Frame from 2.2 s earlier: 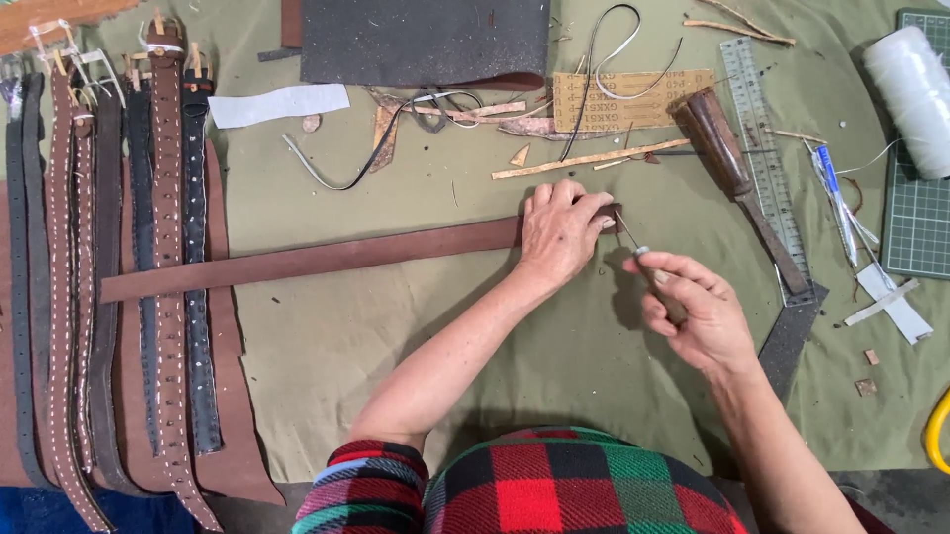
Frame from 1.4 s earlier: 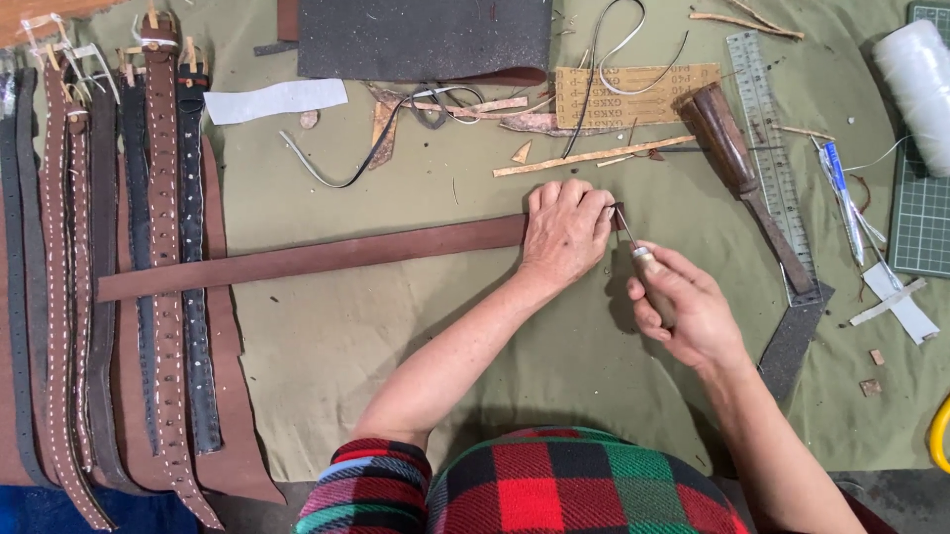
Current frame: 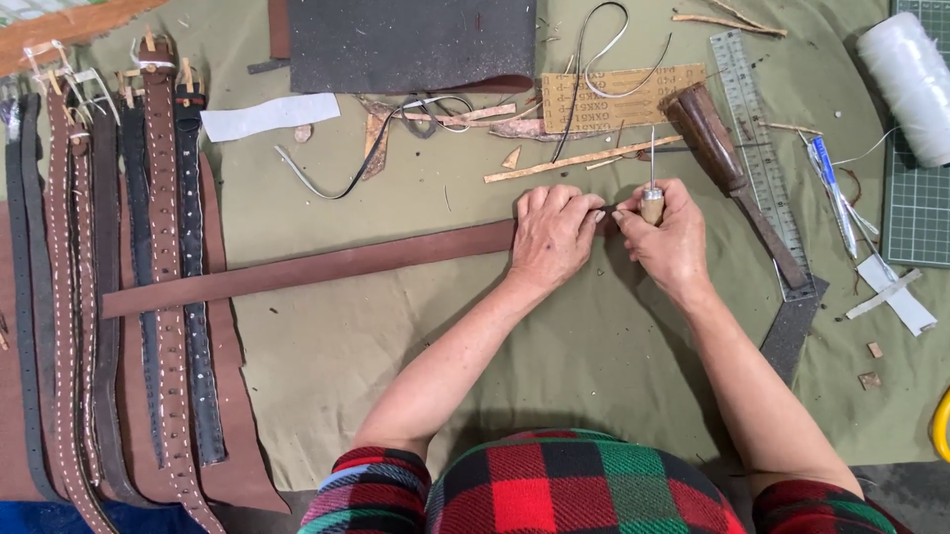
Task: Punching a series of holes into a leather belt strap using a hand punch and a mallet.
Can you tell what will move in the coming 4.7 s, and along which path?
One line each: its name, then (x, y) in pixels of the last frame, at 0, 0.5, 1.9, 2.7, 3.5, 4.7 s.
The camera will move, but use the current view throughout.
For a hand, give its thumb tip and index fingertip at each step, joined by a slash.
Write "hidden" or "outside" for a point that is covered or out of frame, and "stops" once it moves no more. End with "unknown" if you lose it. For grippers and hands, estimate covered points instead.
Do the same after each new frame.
small chisel punch with light wooden handle: (652, 199) (651, 195) (631, 195) (724, 192) (692, 172) (679, 174)
left hand: (596, 217)/(598, 205) (595, 215)/(601, 204) (581, 236)/(592, 222) (554, 264)/(589, 221) (570, 260)/(593, 222) (569, 262)/(594, 222)
right hand: (620, 214)/(636, 199) (619, 211)/(635, 196) (614, 212)/(626, 202) (683, 203)/(675, 184) (638, 185)/(639, 192) (625, 189)/(628, 197)

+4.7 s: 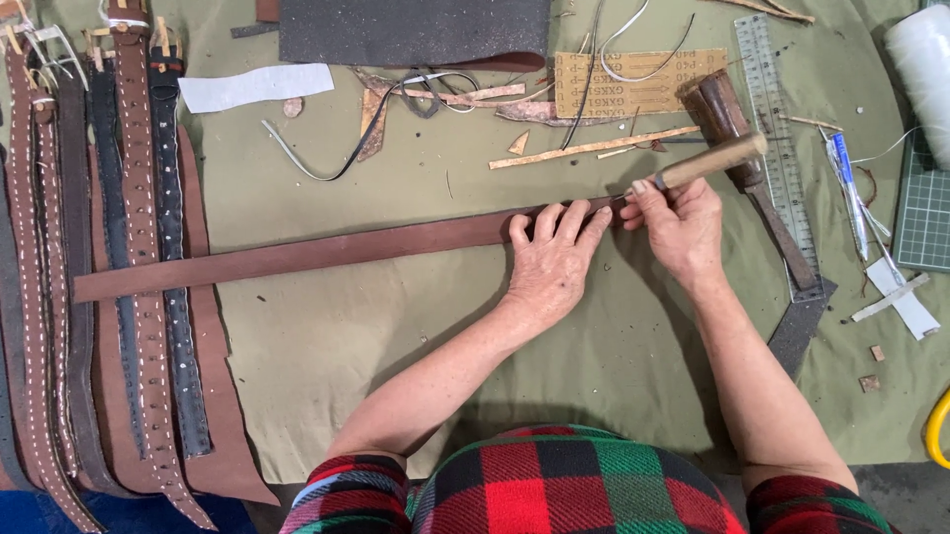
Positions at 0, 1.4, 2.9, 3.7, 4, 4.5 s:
small chisel punch with light wooden handle: (698, 166) (659, 187) (648, 182) stops
dark wooden mallet tool with metal shank: (747, 172) (741, 173) (725, 190) (782, 163) (725, 175) (741, 169)
left hand: (575, 254)/(603, 213) (662, 202)/(668, 164) (655, 205)/(657, 169) (652, 204)/(658, 169) (649, 207)/(645, 183) (650, 208)/(656, 171)
right hand: (639, 180)/(641, 189) (709, 171)/(741, 127) (706, 194)/(733, 149) (757, 197)/(798, 124) (774, 230)/(808, 180) (722, 188)/(752, 130)

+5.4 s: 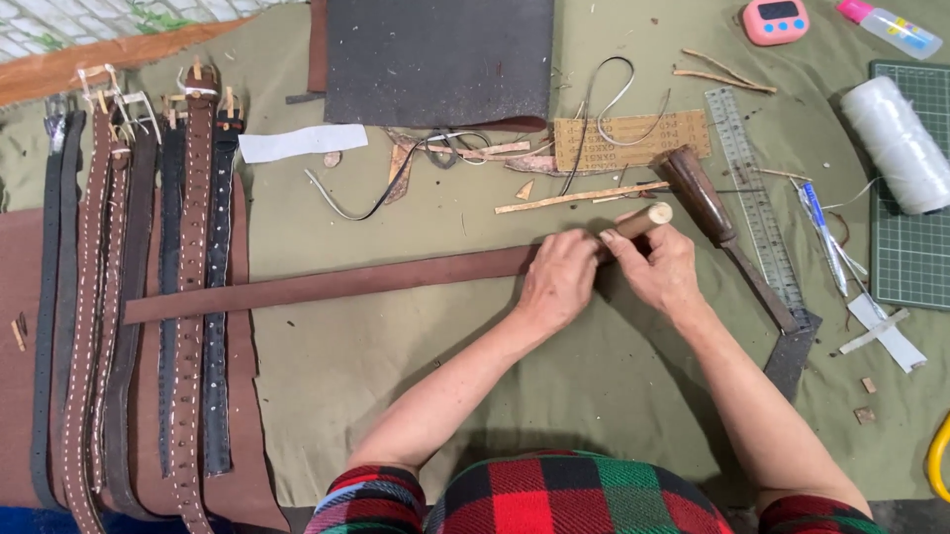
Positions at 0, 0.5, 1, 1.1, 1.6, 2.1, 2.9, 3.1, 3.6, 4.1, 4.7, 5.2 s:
small chisel punch with light wooden handle: (635, 225) (697, 215) (661, 260) (660, 279) (695, 244) (669, 278) (678, 257) (686, 255) (665, 284) (657, 283) (653, 295) (680, 254)
left hand: (595, 259)/(596, 244) (599, 272)/(607, 248) stops
right hand: (611, 235)/(615, 233) (672, 204)/(663, 226) (630, 263)/(632, 239) (630, 282)/(619, 260) (676, 231)/(686, 230) (645, 283)/(638, 270) (642, 261)/(659, 241) (653, 244)/(674, 235) (641, 283)/(632, 273) (624, 282)/(622, 261) (636, 294)/(621, 289) (650, 262)/(665, 244)

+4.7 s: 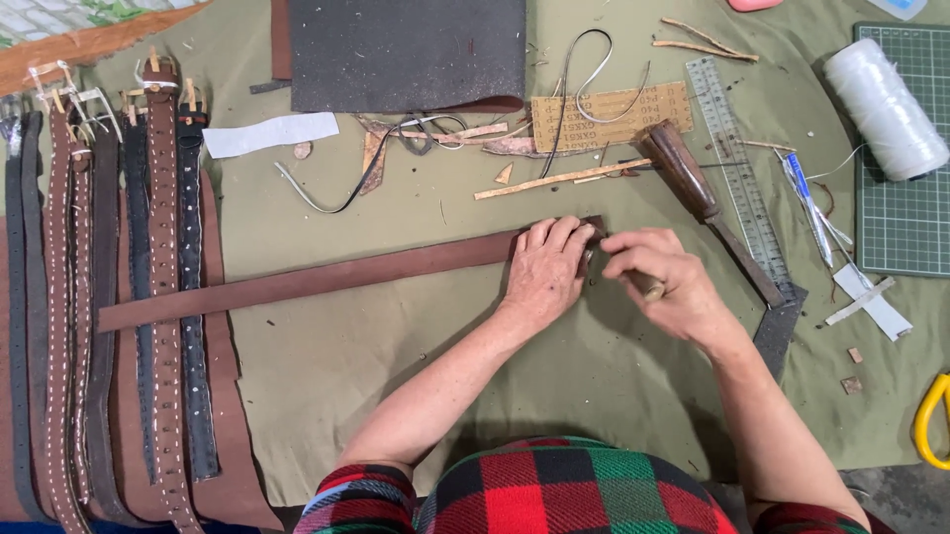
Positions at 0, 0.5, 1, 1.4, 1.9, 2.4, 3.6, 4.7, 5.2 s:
small chisel punch with light wooden handle: (638, 277) (665, 234) (654, 256) (670, 218) (657, 225) (645, 227) (678, 208) (671, 207) (663, 202)
right hand: (621, 277)/(606, 273) (634, 244)/(649, 224) (616, 257)/(624, 243) (643, 221)/(674, 206) (630, 232)/(651, 210) (608, 230)/(621, 209) (636, 202)/(649, 202) (632, 198)/(642, 202) (619, 202)/(641, 197)

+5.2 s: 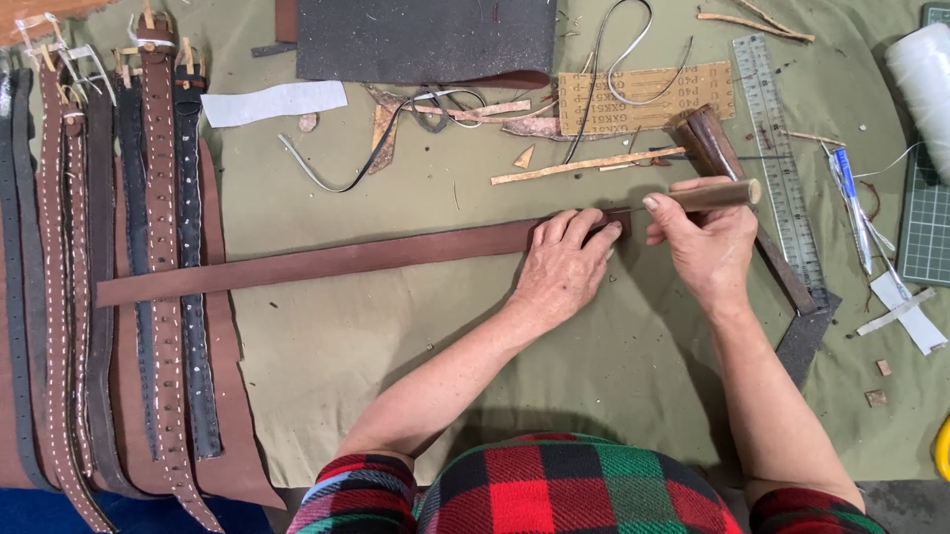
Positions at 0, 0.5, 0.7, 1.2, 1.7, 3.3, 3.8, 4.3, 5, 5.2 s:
small chisel punch with light wooden handle: (698, 197) (657, 196) (635, 202) (634, 197) (634, 194) hidden hidden hidden (633, 198) (631, 203)
dark wooden mallet tool with metal shank: (723, 171) (723, 171) (723, 171) (723, 171) (730, 202) (658, 233) (661, 248) (663, 231) (729, 227) (729, 227)
left hand: (601, 256)/(615, 230) (589, 238)/(596, 215) (625, 242)/(601, 175) (652, 218)/(655, 181) (653, 216)/(653, 177) (635, 216)/(636, 204) (635, 221)/(634, 216) (637, 220)/(636, 204) (648, 220)/(651, 181) (635, 224)/(637, 185)
right hand: (648, 195)/(673, 191) (611, 207)/(640, 189) (600, 214)/(622, 195) (641, 208)/(656, 186) (704, 196)/(735, 159) (662, 256)/(659, 177) (680, 257)/(670, 172) (667, 253)/(669, 172) (618, 239)/(648, 177) (623, 221)/(647, 166)

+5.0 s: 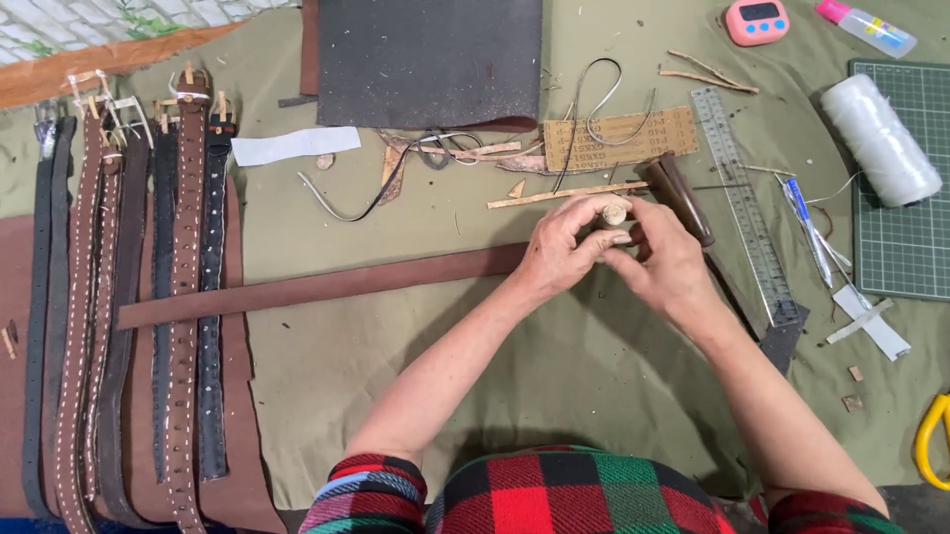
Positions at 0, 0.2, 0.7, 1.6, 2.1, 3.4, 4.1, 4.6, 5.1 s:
small chisel punch with light wooden handle: (612, 217) (610, 221) (644, 211) (595, 296) (637, 275) (646, 262) (661, 253) (645, 277) (670, 238)
left hand: (625, 234)/(625, 200) (615, 238)/(614, 203) (583, 266)/(588, 237) stops
right hand: (602, 255)/(624, 199) (605, 239)/(623, 190) (618, 225)/(635, 198) (588, 289)/(577, 283) (615, 279)/(619, 252) (614, 263)/(616, 245) (631, 251)/(663, 241) (631, 278)/(617, 277) (655, 236)/(675, 224)

